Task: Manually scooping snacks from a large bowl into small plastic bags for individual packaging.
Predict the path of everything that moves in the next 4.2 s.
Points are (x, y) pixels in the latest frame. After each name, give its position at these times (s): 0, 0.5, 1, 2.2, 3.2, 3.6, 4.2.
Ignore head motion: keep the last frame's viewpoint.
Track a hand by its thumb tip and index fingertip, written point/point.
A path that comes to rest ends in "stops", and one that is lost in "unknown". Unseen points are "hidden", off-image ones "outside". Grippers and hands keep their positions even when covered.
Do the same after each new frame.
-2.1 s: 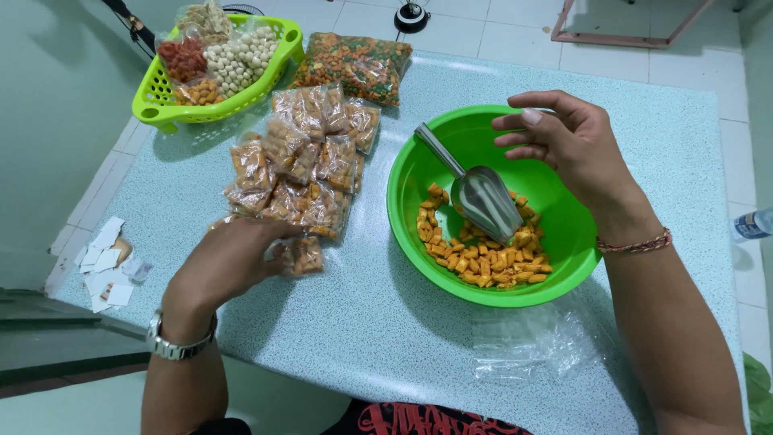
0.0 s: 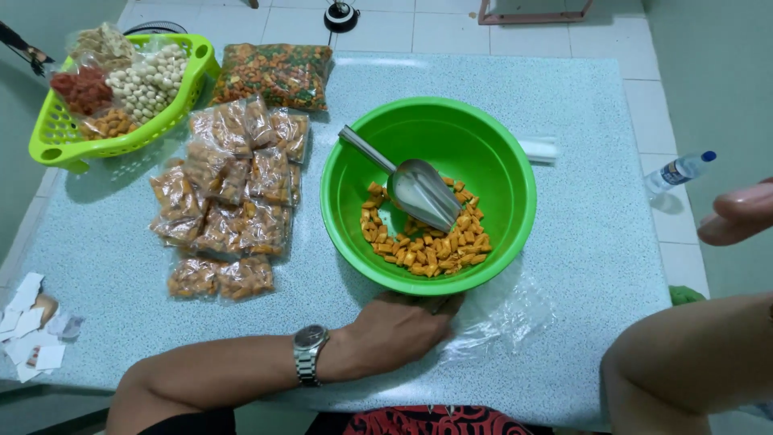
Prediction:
small clear plastic bag: (498, 317) (508, 319) (501, 311) (466, 227) (466, 215) (466, 205) (451, 215)
left hand: (457, 336)/(464, 292) (461, 338)/(494, 329) (465, 335)/(464, 332) (395, 197)/(384, 153) (411, 227)/(400, 191) (406, 214)/(395, 187) (406, 250)/(426, 229)

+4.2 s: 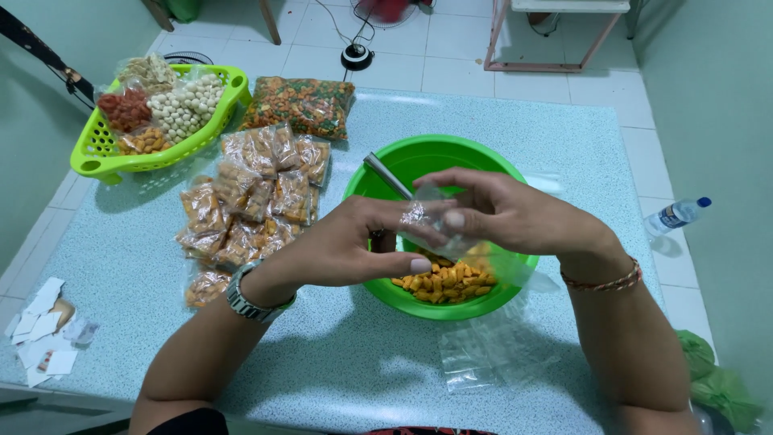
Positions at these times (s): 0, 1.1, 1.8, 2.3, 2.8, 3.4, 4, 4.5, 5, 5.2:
small clear plastic bag: (465, 239) (504, 165) (494, 168) (495, 171) (490, 166) (485, 166) (464, 167) (459, 188) (459, 195) (459, 198)
metal scoop: (435, 230) (438, 223) (431, 224) (413, 197) (398, 228) (428, 212) (361, 176) (363, 148) (367, 157) (368, 159)
left hand: (427, 267)/(445, 249) (389, 197)/(418, 185) (394, 187)/(405, 193) (386, 163)/(391, 170) (360, 205)/(363, 210) (386, 198)/(397, 198) (304, 171)/(329, 162) (298, 151)/(323, 132) (305, 155)/(331, 138) (306, 157)/(332, 141)
right hand: (443, 221)/(410, 188) (493, 122)/(511, 74) (469, 131)/(489, 102) (466, 131)/(490, 100) (464, 134)/(488, 100) (461, 143)/(473, 95) (445, 191)/(440, 113) (440, 221)/(417, 138) (439, 227)/(415, 144) (441, 228)/(414, 145)

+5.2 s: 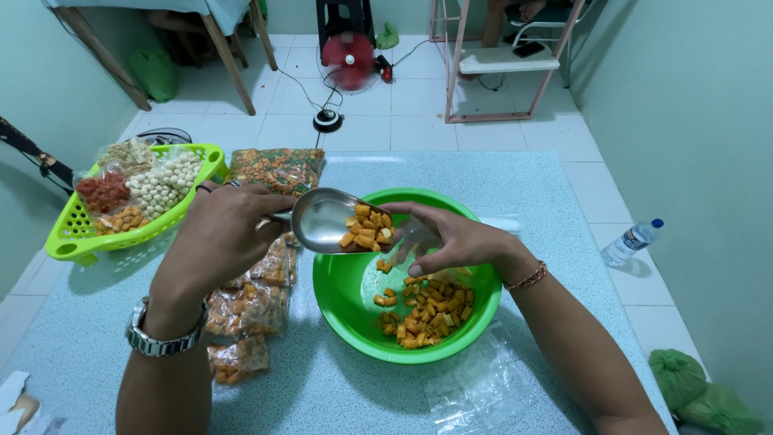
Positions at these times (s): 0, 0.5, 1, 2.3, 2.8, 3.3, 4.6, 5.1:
small clear plastic bag: (424, 248) (428, 256) (433, 267) (422, 286) stops
metal scoop: (338, 221) (344, 230) (358, 238) (361, 239) (361, 241) (357, 241) (351, 242) (349, 241)
left hand: (280, 225)/(304, 208) (286, 228)/(308, 209) (298, 234)/(323, 214) (297, 229)/(323, 217) (295, 233)/(323, 219) (291, 232)/(320, 218) (283, 231)/(315, 214) (280, 232)/(312, 211)
right hand: (410, 278)/(379, 204) (406, 280)/(374, 207) (406, 289)/(375, 222) (410, 281)/(377, 235) (412, 282)/(378, 235) (412, 281)/(377, 235) (412, 277)/(389, 256) (414, 274)/(392, 254)

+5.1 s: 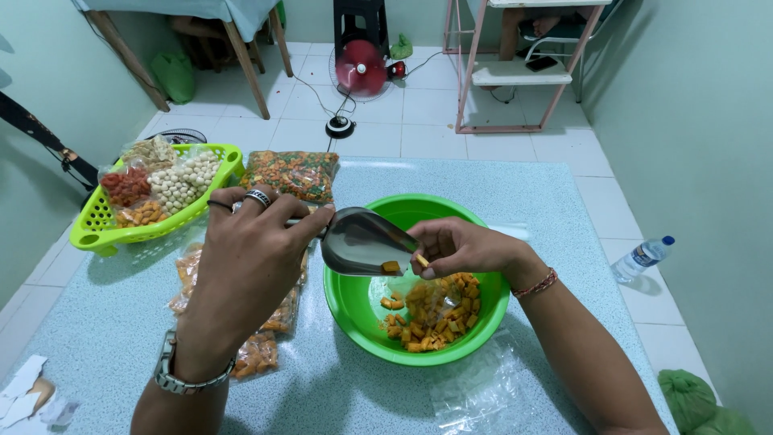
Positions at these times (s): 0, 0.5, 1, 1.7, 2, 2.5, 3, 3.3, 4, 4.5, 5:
small clear plastic bag: (432, 291) (433, 291) (433, 291) (433, 293) (434, 291) (435, 245) (437, 239) (438, 241) (444, 233) (443, 230) (440, 251)
metal scoop: (365, 242) (365, 243) (365, 239) (366, 242) (360, 271) (370, 267) (374, 280) (380, 299) (415, 277) (425, 278) (381, 241)
left hand: (299, 230)/(330, 211) (300, 229)/(330, 214) (305, 225)/(331, 206) (307, 226)/(335, 214) (304, 253)/(329, 247) (328, 257)/(343, 250) (332, 265)/(342, 265) (339, 278)/(346, 282) (370, 272)/(385, 264) (384, 272)/(394, 264) (331, 240)/(348, 227)
right hand: (426, 277)/(405, 256) (423, 274)/(414, 259) (434, 266)/(407, 270) (427, 267)/(407, 270) (442, 261)/(425, 271) (453, 228)/(435, 226) (457, 223)/(443, 210) (457, 230)/(441, 212) (464, 234)/(445, 203) (463, 230)/(447, 198) (445, 240)/(424, 217)

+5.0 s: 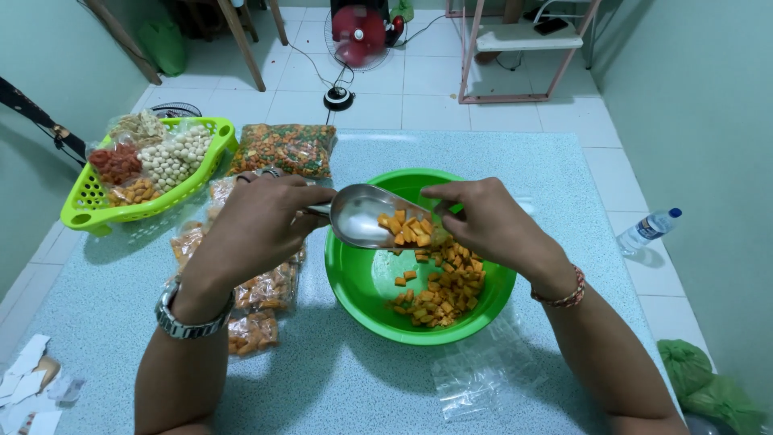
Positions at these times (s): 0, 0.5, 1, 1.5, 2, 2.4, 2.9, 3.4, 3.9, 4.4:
small clear plastic bag: (440, 227) (418, 222) (417, 223) (417, 224) (415, 233) (414, 229) (416, 230) (417, 229) (423, 227) (452, 227)
metal scoop: (377, 217) (358, 201) (360, 201) (358, 204) (360, 212) (358, 205) (366, 198) (368, 191) (356, 230) (382, 252)
left hand: (324, 217)/(342, 204) (295, 209)/(317, 186) (281, 211)/(313, 185) (285, 216)/(313, 191) (287, 227)/(316, 200) (296, 214)/(308, 189) (304, 201)/(317, 176) (294, 192)/(312, 170) (296, 234)/(311, 216) (332, 252)/(344, 248)
right hand: (444, 216)/(423, 192) (419, 229)/(408, 194) (414, 228)/(407, 192) (413, 232)/(404, 194) (407, 234)/(401, 197) (402, 234)/(404, 191) (416, 219)/(413, 187) (431, 212)/(418, 189) (426, 205)/(427, 195) (475, 206)/(446, 205)

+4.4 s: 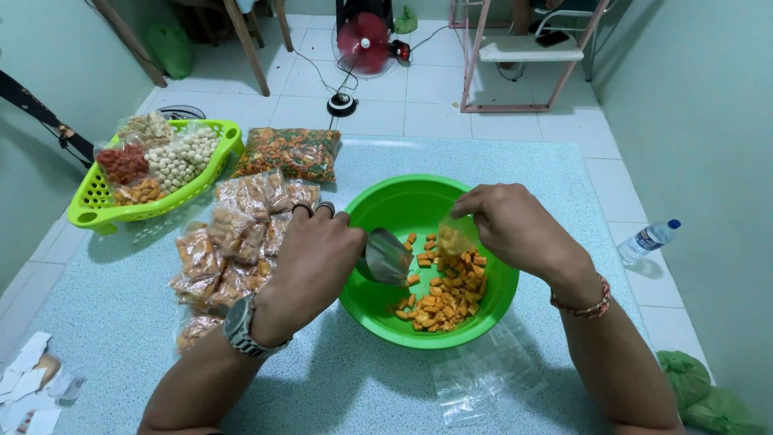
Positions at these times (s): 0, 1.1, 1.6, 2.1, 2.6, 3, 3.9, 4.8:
small clear plastic bag: (455, 233) (457, 180) (450, 184) (441, 195) (410, 205) (462, 235) (458, 232) (425, 245)
metal scoop: (385, 256) (413, 264) (439, 239) (377, 235) (369, 261) (390, 276) (413, 276) (354, 210)
left hand: (336, 255)/(348, 252) (367, 246)/(390, 239) (407, 224)/(421, 235) (340, 240)/(353, 236) (336, 251)/(346, 249) (349, 258)/(356, 255) (375, 256)/(386, 252) (294, 205)/(308, 195)
right hand: (479, 212)/(450, 211) (480, 176)/(477, 142) (471, 179)/(467, 145) (461, 188)/(454, 156) (436, 190)/(425, 166) (474, 194)/(447, 179) (483, 211)/(468, 197) (420, 229)/(399, 188)

